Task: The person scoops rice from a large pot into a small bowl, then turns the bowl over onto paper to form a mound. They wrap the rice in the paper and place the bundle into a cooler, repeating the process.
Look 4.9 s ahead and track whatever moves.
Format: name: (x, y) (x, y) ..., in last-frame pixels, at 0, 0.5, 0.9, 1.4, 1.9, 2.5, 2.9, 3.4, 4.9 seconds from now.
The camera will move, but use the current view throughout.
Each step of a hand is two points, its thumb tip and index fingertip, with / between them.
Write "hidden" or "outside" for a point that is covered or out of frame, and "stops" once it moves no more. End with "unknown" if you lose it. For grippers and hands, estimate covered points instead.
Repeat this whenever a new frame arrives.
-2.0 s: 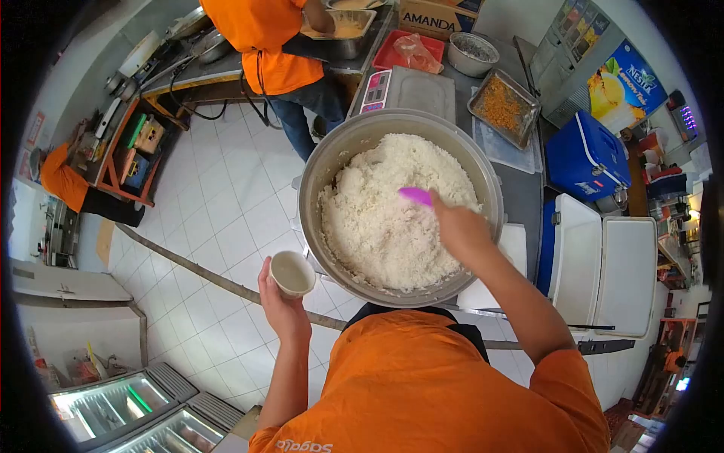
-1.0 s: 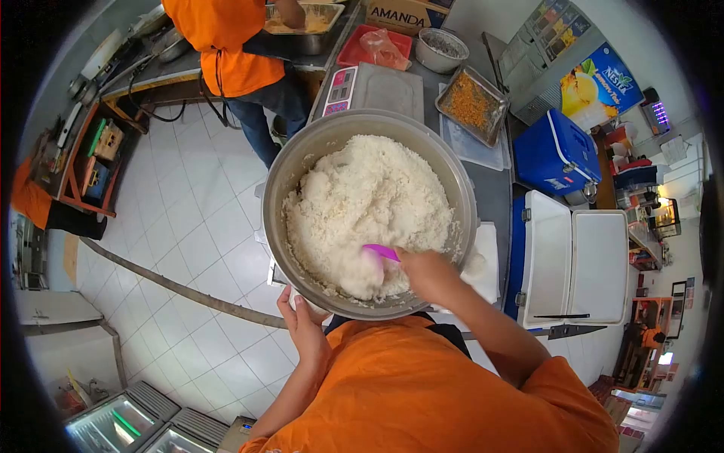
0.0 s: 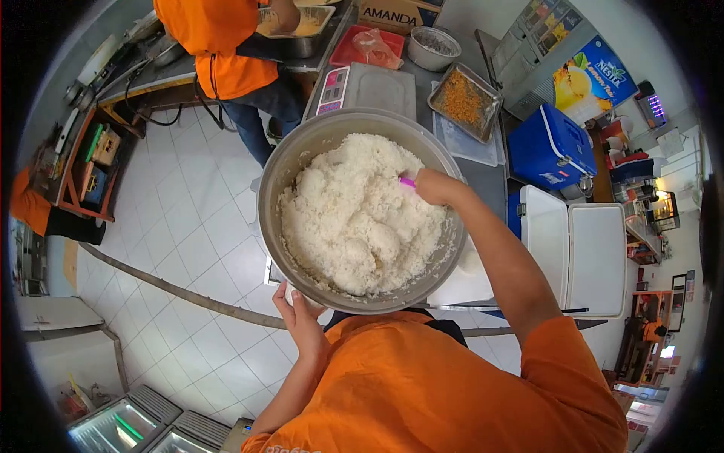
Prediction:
purple rice paddle: (408, 182) (413, 156) (390, 207) (415, 156) (410, 180) (410, 180) (410, 180) (407, 175) (379, 210)
small white bowl: (303, 299) (301, 300) (301, 299) (300, 300) (298, 297) (295, 298) (297, 296) (297, 297) (357, 239)
left hand: (293, 295)/(288, 283) (290, 295)/(287, 284) (291, 296)/(287, 285) (288, 294)/(286, 282) (289, 293)/(286, 281) (284, 293)/(283, 281) (286, 291)/(284, 280) (285, 290)/(283, 279) (332, 229)/(353, 216)
right hand: (421, 191)/(420, 191) (430, 166)/(429, 165) (400, 220)/(402, 222) (431, 162)/(431, 157) (499, 198)/(488, 186) (484, 186)/(477, 182) (487, 189)/(474, 188) (409, 193)/(415, 175) (415, 235)/(408, 209)

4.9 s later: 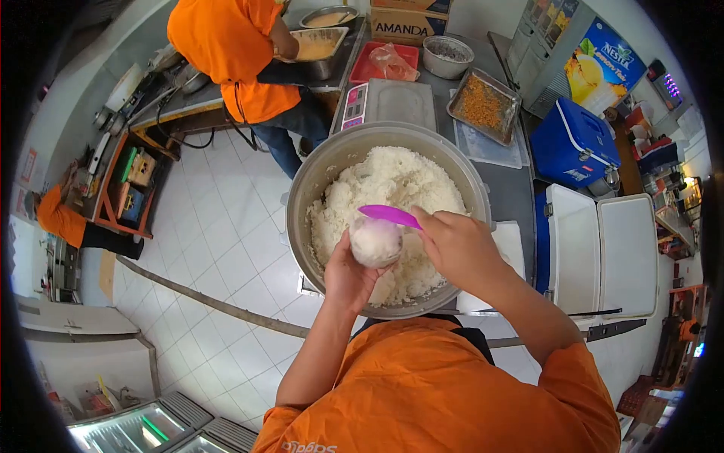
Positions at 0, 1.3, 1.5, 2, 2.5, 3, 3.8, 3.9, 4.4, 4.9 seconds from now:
purple rice paddle: (394, 215) (390, 247) (382, 246) (393, 234) (391, 234) (419, 266) stops
small white bowl: (376, 243) (363, 259) (371, 248) (366, 230) (375, 243) (382, 239) (499, 197) stops
rice mound with white paper wrapper: (376, 238) (369, 254) (370, 244) (370, 224) (378, 242) (382, 238) (499, 196) stops
left hand: (352, 235)/(372, 223) (338, 245)/(350, 238) (349, 232)/(361, 226) (350, 226)/(353, 209) (355, 222)/(373, 215) (363, 229)/(392, 206) (494, 298)/(495, 292) (492, 295)/(493, 291) (520, 304)/(522, 285) (515, 296)/(512, 270)
right hand: (426, 236)/(419, 212) (415, 261)/(403, 239) (403, 277)/(397, 246) (406, 259)/(398, 241) (417, 248)/(402, 250) (413, 272)/(440, 192) (506, 209)/(531, 176) (527, 227)/(543, 205) (522, 261)/(524, 262) (517, 237)/(524, 237)

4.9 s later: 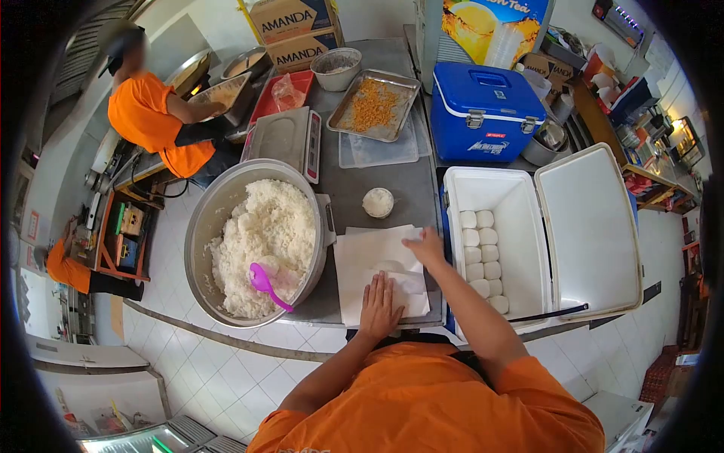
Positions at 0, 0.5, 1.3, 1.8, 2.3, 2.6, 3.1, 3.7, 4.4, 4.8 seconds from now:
small white bowl: (378, 204) (378, 204) (378, 204) (378, 204) (378, 204) (378, 204) (383, 202) (380, 268) (280, 249) (164, 293)
rice mound with white paper wrapper: (390, 275) (383, 276) (387, 273) (388, 271) (408, 246) (488, 261) (493, 288) hidden hidden hidden
rice mound with white paper wrapper: (378, 202) (378, 202) (378, 202) (378, 202) (378, 202) (378, 202) (382, 200) (383, 231) (385, 272) (385, 272)
left hand: (403, 307)/(390, 279) (405, 300)/(389, 271) (360, 287)/(366, 276) (368, 270)/(369, 268) (418, 254)/(406, 234) (416, 249)/(381, 218) (403, 212)/(357, 188) (393, 286)/(394, 255) (292, 259)/(260, 232) (145, 320)/(163, 296)
right hand: (402, 240)/(418, 238) (389, 267)/(391, 266) (399, 294)/(404, 282) (397, 270)/(402, 274) (421, 251)/(426, 244) (489, 262)/(496, 252) (496, 287)/(495, 288) (494, 252)/(495, 234) (432, 223)/(434, 216) (267, 286)/(270, 278)

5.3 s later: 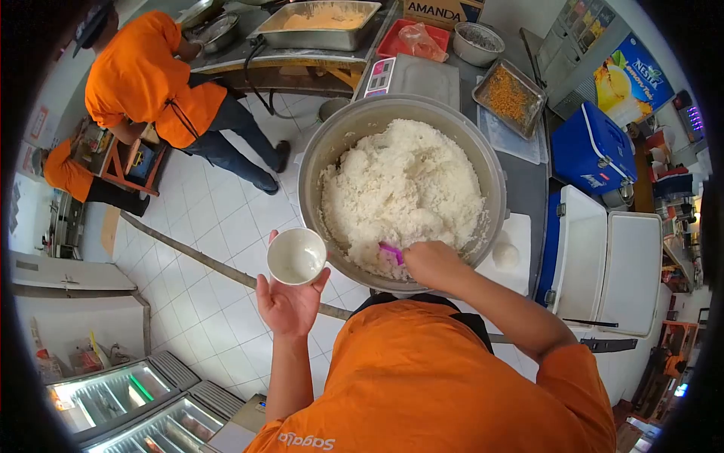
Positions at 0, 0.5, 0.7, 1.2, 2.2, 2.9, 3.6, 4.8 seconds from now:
purple rice paddle: (391, 253) (423, 226) (399, 204) (393, 223) (394, 211) (392, 207) (415, 227) (415, 227)
small white bowl: (296, 257) (357, 232) (382, 221) (327, 210) (384, 215) (381, 204) (470, 199) (517, 190)
white rice mound: hidden (396, 228) (382, 214) (327, 205) (383, 210) (381, 199) (468, 197) (517, 189)
left hand: (261, 270)/(276, 232) (348, 228)/(355, 207) (358, 212)/(389, 200) (298, 213)/(326, 192) (383, 214)/(380, 189) (378, 216)/(370, 185) (388, 226)/(377, 201) (494, 284)/(495, 281)
right hand: (415, 265)/(417, 263) (433, 233)/(437, 234) (430, 225)/(432, 212) (423, 235)/(417, 228) (415, 254)/(419, 219) (411, 234)/(403, 226) (473, 231)/(520, 168) (535, 281)/(539, 268)

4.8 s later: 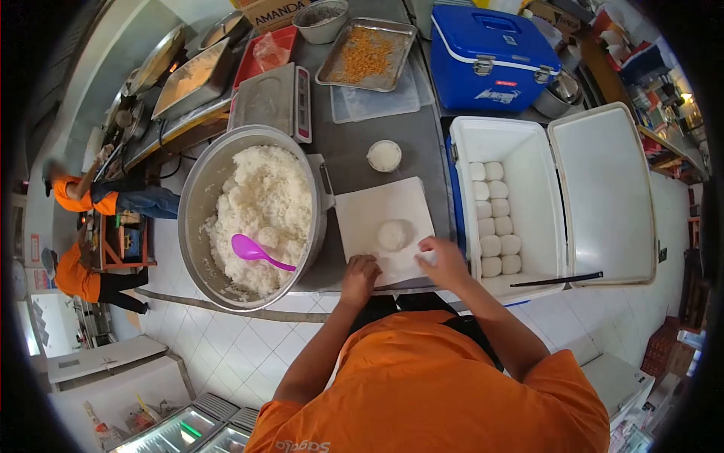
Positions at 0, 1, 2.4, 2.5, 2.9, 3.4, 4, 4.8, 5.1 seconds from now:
small white bowl: (384, 156) (384, 156) (384, 156) (384, 156) (384, 156) (384, 156) (384, 156) (386, 156) (383, 192)
rice mound with white paper wrapper: (393, 236) (390, 239) (386, 242) (392, 245) (393, 230) (394, 231) (454, 223) (461, 216) (482, 207)
white rice mound: (384, 155) (384, 155) (384, 155) (384, 155) (384, 155) (384, 155) (384, 155) (387, 154) (384, 190)
left hand: (379, 273)/(377, 270) (403, 277)/(391, 248) (372, 246)/(352, 224) (383, 260)/(384, 236) (369, 241)/(370, 226) (378, 235)/(379, 233) (453, 236)/(439, 204) (406, 163)/(355, 142) (397, 205)/(360, 174)
right hand: (420, 259)/(423, 242) (410, 250)/(416, 254) (390, 260)/(398, 234) (395, 267)/(401, 242) (410, 238)/(414, 232) (405, 228)/(409, 231) (468, 234)/(468, 225) (470, 229)/(462, 222) (481, 216)/(481, 195)

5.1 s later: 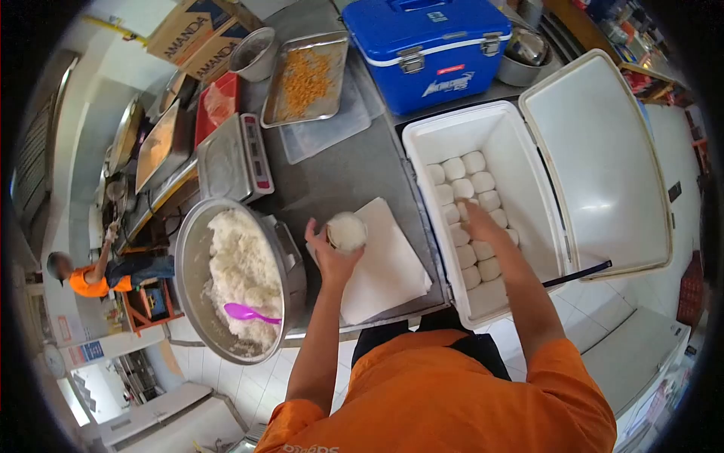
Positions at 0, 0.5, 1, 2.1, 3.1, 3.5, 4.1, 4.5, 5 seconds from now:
purple rice paddle: (246, 313) (246, 313) (237, 311) (228, 326) (193, 306) (242, 339) (218, 325) (213, 315) (226, 306)
small white bowl: (345, 232) (346, 294) (177, 360) (190, 351) (190, 325) (181, 344) (213, 328) (195, 323) (189, 327)
white rice mound: (345, 231) (348, 251) (350, 271) stops
left hand: (361, 244)/(316, 223) (352, 313)/(333, 282) (181, 378)/(168, 348) (184, 359)/(176, 342) (178, 335)/(177, 319) (172, 356)/(169, 339) (199, 331)/(200, 316) (188, 339)/(182, 316) (180, 343)/(177, 319)
right hand: (464, 223)/(460, 199) (447, 195)/(451, 169) (247, 325)/(244, 319) (219, 335)/(226, 333) (195, 321)/(201, 322) (240, 341)/(245, 338) (224, 349)/(224, 339) (215, 333)/(221, 330) (226, 326)/(236, 317)

